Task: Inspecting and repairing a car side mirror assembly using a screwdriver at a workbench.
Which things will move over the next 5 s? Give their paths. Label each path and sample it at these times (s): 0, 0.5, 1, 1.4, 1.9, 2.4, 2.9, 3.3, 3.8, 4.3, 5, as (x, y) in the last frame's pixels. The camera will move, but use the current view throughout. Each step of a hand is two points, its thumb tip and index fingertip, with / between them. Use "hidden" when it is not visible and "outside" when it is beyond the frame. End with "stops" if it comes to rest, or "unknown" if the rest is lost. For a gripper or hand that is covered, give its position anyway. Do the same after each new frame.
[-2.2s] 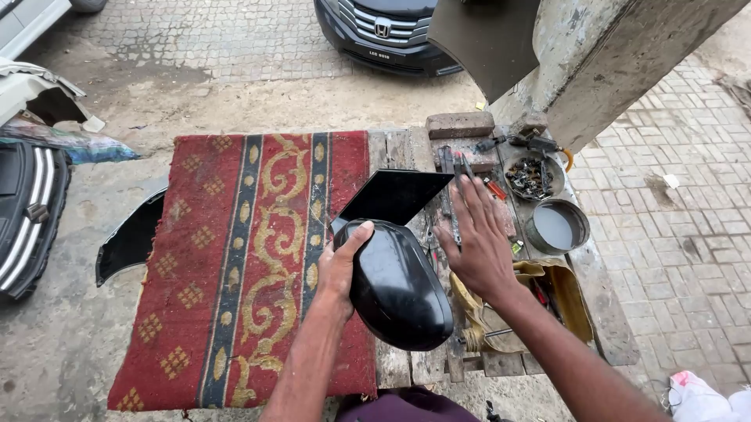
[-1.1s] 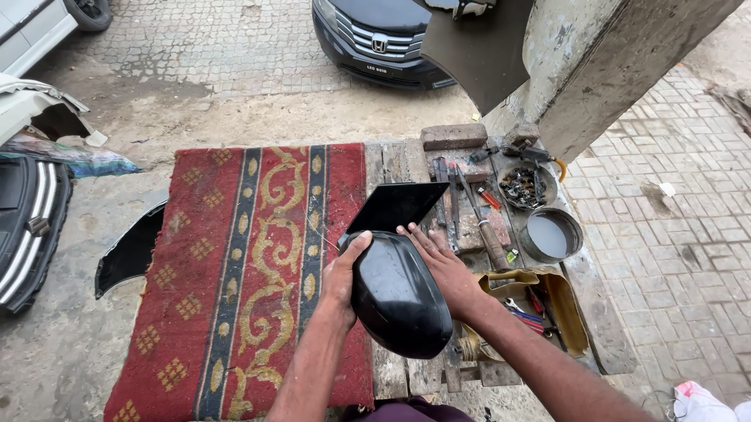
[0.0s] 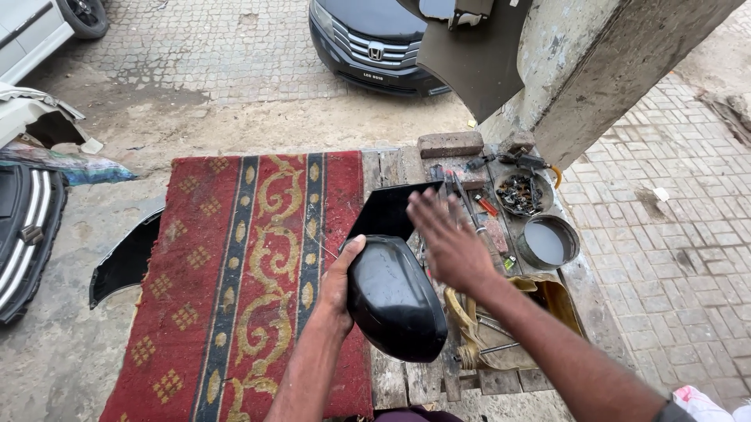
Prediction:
black car side mirror assembly: (393, 279) (393, 282) (398, 290) (394, 288) (381, 274) (379, 274) (378, 275) (370, 275) (371, 299) (399, 262) (399, 271)
left hand: (369, 238)/(369, 258) (378, 232)/(379, 250) (381, 243)/(380, 261) (379, 242)/(378, 260) (356, 231)/(377, 242) (355, 232)/(372, 244) (352, 232)/(372, 243) (343, 236)/(368, 250) (360, 250)/(379, 262) (375, 229)/(370, 229) (378, 237)/(365, 230)
right hand: (429, 251)/(409, 210) (413, 278)/(381, 255) (412, 249)/(396, 203) (444, 227)/(400, 188) (433, 293)/(407, 261) (453, 230)/(435, 188) (437, 275)/(394, 249) (429, 263)/(435, 218) (437, 278)/(426, 228) (438, 220)/(424, 229) (377, 259)/(390, 227)

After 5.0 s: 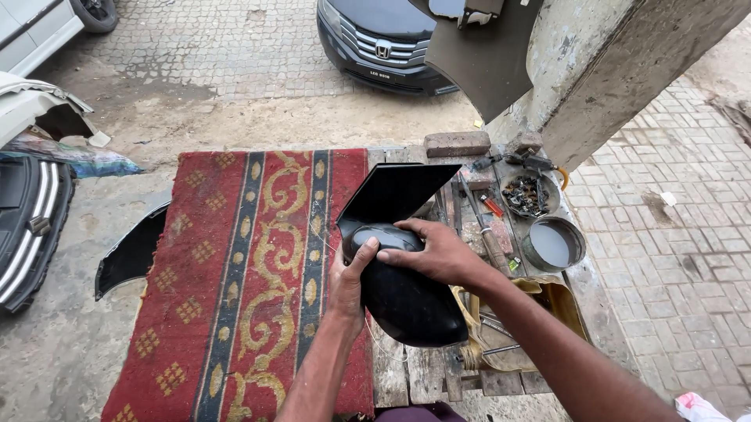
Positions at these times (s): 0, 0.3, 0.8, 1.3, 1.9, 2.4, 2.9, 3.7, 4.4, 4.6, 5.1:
black car side mirror assembly: (402, 270) (411, 272) (425, 276) (420, 269) (415, 240) (415, 245) (374, 221) (372, 211) (379, 206) (377, 205) (368, 202)
left hand: (382, 236)/(369, 228) (368, 230)/(360, 220) (367, 235)/(371, 232) (371, 228)/(381, 249) (324, 241)/(332, 241) (368, 255)/(356, 245) (340, 237)/(338, 243) (332, 238)/(335, 249) (333, 242)/(339, 253) (330, 246)/(341, 256) (326, 249)/(354, 238)
right hand: (381, 258)/(395, 226) (371, 280)/(405, 232) (372, 275)/(400, 224) (390, 297)/(386, 236) (412, 277)/(408, 238) (426, 287)/(395, 283) (395, 316)/(362, 267) (405, 288)/(383, 235) (414, 265)/(400, 210) (418, 254)/(414, 198) (403, 290)/(376, 246)

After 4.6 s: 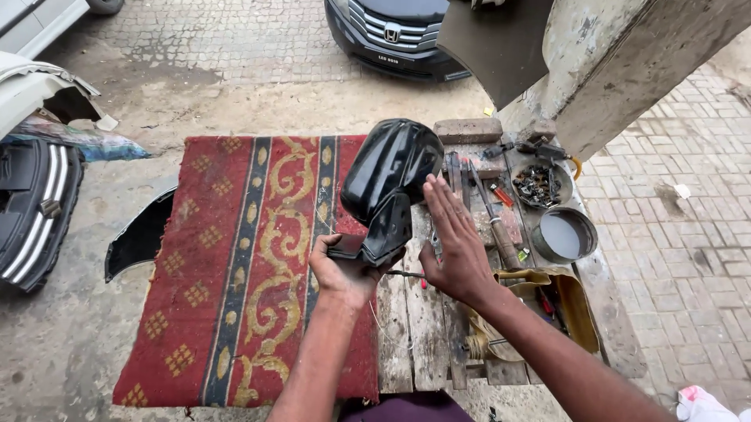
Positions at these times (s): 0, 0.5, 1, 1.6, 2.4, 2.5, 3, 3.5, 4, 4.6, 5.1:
black car side mirror assembly: (387, 191) (377, 189) (376, 187) (357, 231) (375, 252) (376, 254) (360, 249) (332, 238) (337, 233) (346, 231) (351, 239)
red-handled screwdriver: (522, 321) (522, 321) (522, 321) (523, 315) (523, 312) (523, 312) (417, 263) (377, 275) (380, 268) (392, 275) (396, 280)
left hand: (339, 232)/(350, 242) (334, 235)/(363, 224) (331, 235)/(358, 229) (322, 252)/(347, 253) (339, 269)/(358, 273) (340, 273)/(359, 277) (326, 280)/(346, 280) (299, 274)/(319, 273) (302, 270)/(322, 270) (307, 273)/(326, 275) (310, 276)/(327, 278)
right hand: (428, 243)/(426, 184) (412, 278)/(386, 233) (417, 274)/(387, 226) (485, 290)/(485, 292) (517, 331)/(519, 322) (519, 325)/(522, 311) (420, 282)/(415, 268) (389, 284)/(384, 273) (391, 281)/(387, 274) (396, 279)/(406, 292) (399, 283)/(397, 300)

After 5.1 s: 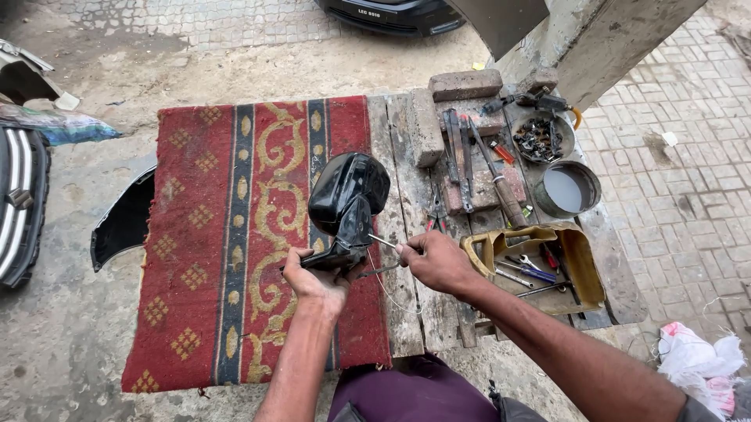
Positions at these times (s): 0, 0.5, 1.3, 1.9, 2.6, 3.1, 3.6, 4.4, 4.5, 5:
black car side mirror assembly: (347, 210) (342, 203) (351, 208) (355, 211) (344, 192) (344, 191) (345, 190) (347, 197) stops
red-handled screwdriver: (401, 250) (399, 246) (405, 251) (410, 252) (403, 237) (407, 224) (401, 235) stops
left hand: (307, 251)/(325, 252) (302, 250)/(321, 250) (313, 245)/(330, 251) (318, 241)/(331, 253) (302, 243)/(325, 239) (303, 241)/(328, 235) (305, 240)/(331, 234) (310, 237)/(328, 242) stops
right hand: (402, 251)/(401, 269) (398, 248)/(408, 266) (400, 253)/(416, 269) (405, 254)/(422, 277) (399, 233)/(414, 258) (409, 227)/(403, 228) (402, 239)/(395, 236) (404, 236)/(411, 251) (403, 237)/(409, 255) (402, 240)/(407, 262)

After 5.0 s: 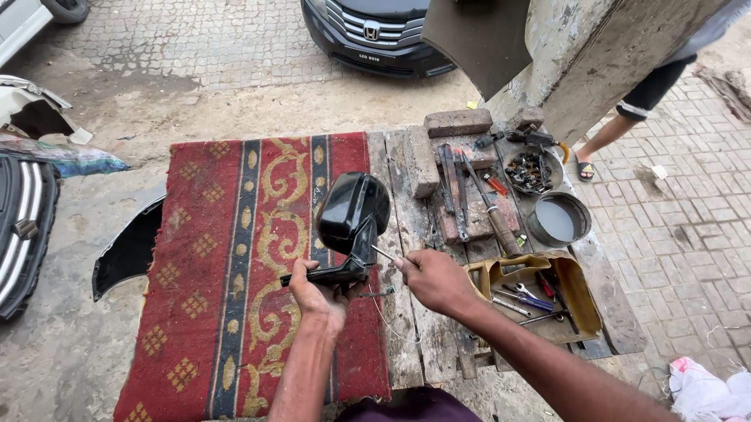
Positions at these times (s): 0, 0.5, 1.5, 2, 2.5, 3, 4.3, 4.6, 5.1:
black car side mirror assembly: (351, 227) (349, 227) (349, 224) (351, 227) (342, 227) (358, 212) (376, 203) (376, 208) (378, 209)
red-handled screwdriver: (402, 263) (402, 262) (402, 257) (403, 258) (468, 251) (517, 300) stops
left hand: (316, 261)/(329, 271) (318, 257)/(327, 269) (317, 253)/(324, 266) (319, 253)/(325, 265) (308, 252)/(313, 265) (306, 224)/(305, 226) (296, 183)/(312, 184) (297, 191)/(307, 200) (302, 195)/(313, 207)
right hand: (401, 267)/(406, 288) (397, 264)/(409, 287) (397, 259)/(407, 280) (400, 262)/(415, 285) (460, 262)/(464, 267) (447, 219)/(456, 214) (425, 188)/(450, 179) stops

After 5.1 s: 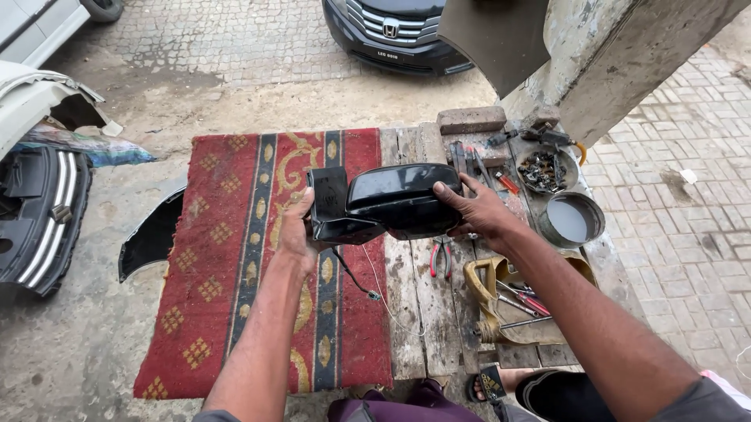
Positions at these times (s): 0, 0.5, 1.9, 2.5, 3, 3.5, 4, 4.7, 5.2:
black car side mirror assembly: (387, 203) (389, 203) (395, 196) (387, 192) (387, 182) (384, 178) (383, 183) (379, 187) (409, 244)
left hand: (314, 186)/(325, 199) (319, 180)/(329, 195) (322, 183)/(333, 199) (322, 195)/(323, 202) (326, 210)/(323, 194) (332, 210)/(321, 184) (333, 214)/(321, 185) (327, 206)/(316, 190) (340, 213)/(341, 196)
right hand: (438, 183)/(462, 178) (441, 179)/(463, 188) (453, 174)/(462, 188) (444, 172)/(464, 176) (445, 178)/(466, 154) (440, 199)/(469, 144) (439, 201)/(463, 147) (454, 179)/(461, 157) (401, 132)/(413, 132)

